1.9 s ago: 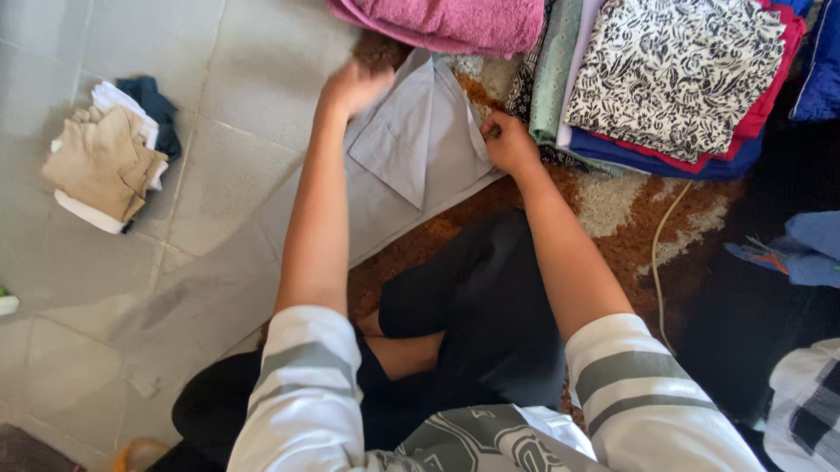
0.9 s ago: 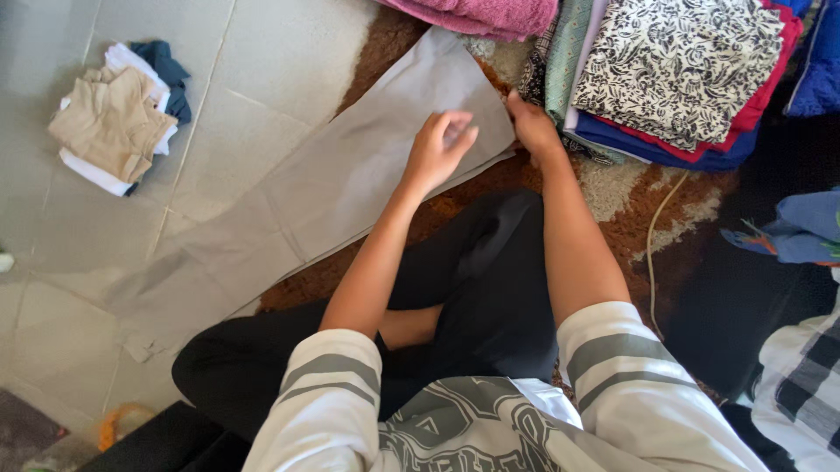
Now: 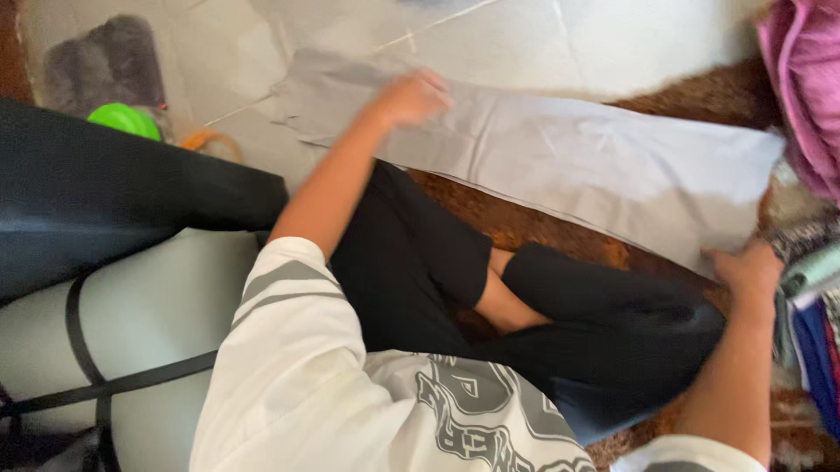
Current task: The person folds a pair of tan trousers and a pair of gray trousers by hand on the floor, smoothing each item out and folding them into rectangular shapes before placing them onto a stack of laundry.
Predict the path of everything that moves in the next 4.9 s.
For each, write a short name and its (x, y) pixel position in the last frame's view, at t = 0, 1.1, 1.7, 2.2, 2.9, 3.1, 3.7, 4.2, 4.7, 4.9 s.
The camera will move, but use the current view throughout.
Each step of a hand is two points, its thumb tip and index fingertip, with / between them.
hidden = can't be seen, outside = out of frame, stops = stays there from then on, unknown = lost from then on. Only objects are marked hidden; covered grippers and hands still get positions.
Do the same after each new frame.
gray trousers: (505, 147) (514, 146) (511, 152) (521, 147) (503, 153) (533, 142) (542, 142) (530, 138) (523, 139) (531, 138)
left hand: (446, 106)/(447, 101) (307, 98)/(286, 98) (441, 122)/(432, 82) (442, 129)/(438, 93) (439, 125)/(437, 87) (443, 122)/(439, 82) (463, 127)/(455, 109) (654, 257)/(690, 221) (654, 235)/(676, 224) (654, 257)/(700, 216)
right hand: (705, 248)/(744, 241) (739, 250)/(740, 253) (511, 153)/(541, 121) (630, 150)/(664, 129) (507, 132)/(523, 103) (621, 124)/(644, 93) (789, 177)/(838, 164) (782, 179)/(790, 164) (777, 165)/(789, 160) (805, 158)/outside

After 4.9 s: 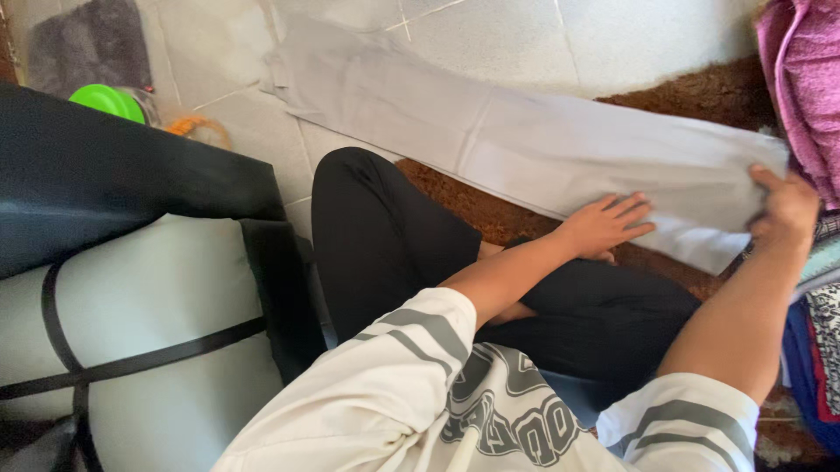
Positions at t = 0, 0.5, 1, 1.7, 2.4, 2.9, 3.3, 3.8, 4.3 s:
gray trousers: (499, 142) (508, 143) (520, 137) (494, 112) (388, 96) (377, 110) (393, 103) (394, 95) (506, 96)
left hand: (612, 263)/(654, 225) (661, 213)/(700, 181) (684, 197)/(729, 179) (607, 61)/outside (319, 113)/(323, 102) (313, 132)/(330, 137) (319, 121)/(320, 131) (343, 120)/(339, 128) (434, 133)/(413, 142)
right hand: (748, 173)/(781, 147) (780, 151)/(772, 149) outside/(825, 114) outside outside (308, 28)/(320, 32) (486, 85)/(497, 69) (495, 85)/(501, 86) (630, 98)/(634, 93)

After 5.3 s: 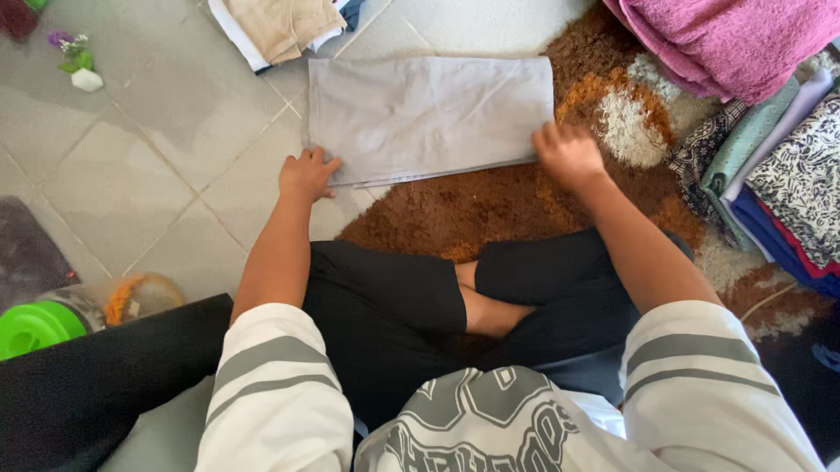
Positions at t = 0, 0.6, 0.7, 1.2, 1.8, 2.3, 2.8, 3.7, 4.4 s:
gray trousers: (430, 118) (444, 115) (445, 120) (444, 105) (438, 107) (439, 118) (440, 116) (370, 125) (366, 126)
left hand: (333, 195)/(336, 161) (408, 122)/(401, 89) (434, 116)/(435, 79) (367, 121)/(349, 97) (389, 99)/(372, 67) (418, 110)/(409, 75) (489, 126)/(473, 96) (337, 116)/(335, 125) (346, 119)/(317, 86)
right hand: (548, 151)/(543, 137) (496, 150)/(495, 129) (436, 114)/(442, 82) (555, 86)/(576, 60) (527, 75)/(541, 44) (557, 105)/(581, 98) (556, 117)/(560, 120) (324, 182)/(322, 154) (391, 160)/(396, 132)

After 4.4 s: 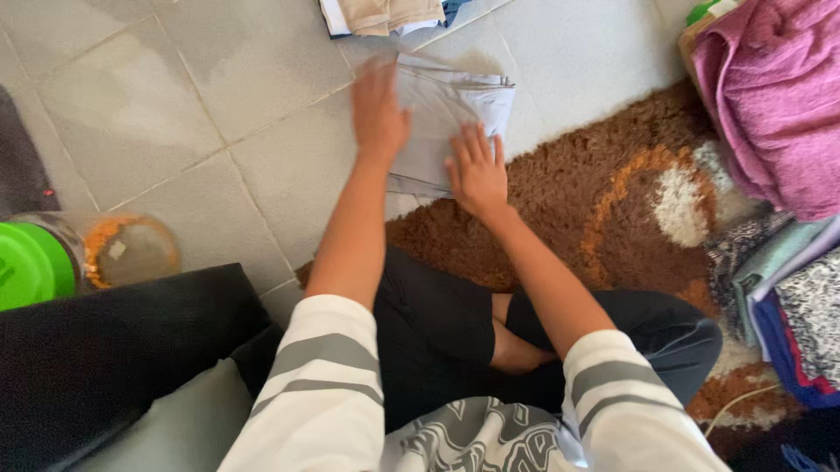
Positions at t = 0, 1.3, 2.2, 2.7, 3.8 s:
gray trousers: (440, 128) (453, 120) (363, 142) (302, 124) (289, 152)
left hand: (408, 108)/(391, 63) (437, 117)/(424, 78) (325, 153)/(315, 150) (278, 158)/(272, 158) (479, 105)/(466, 106)
right hand: (443, 167)/(456, 139) (487, 128)/(512, 102) (395, 103)/(405, 84) (378, 110)/(381, 97) (803, 276)/outside

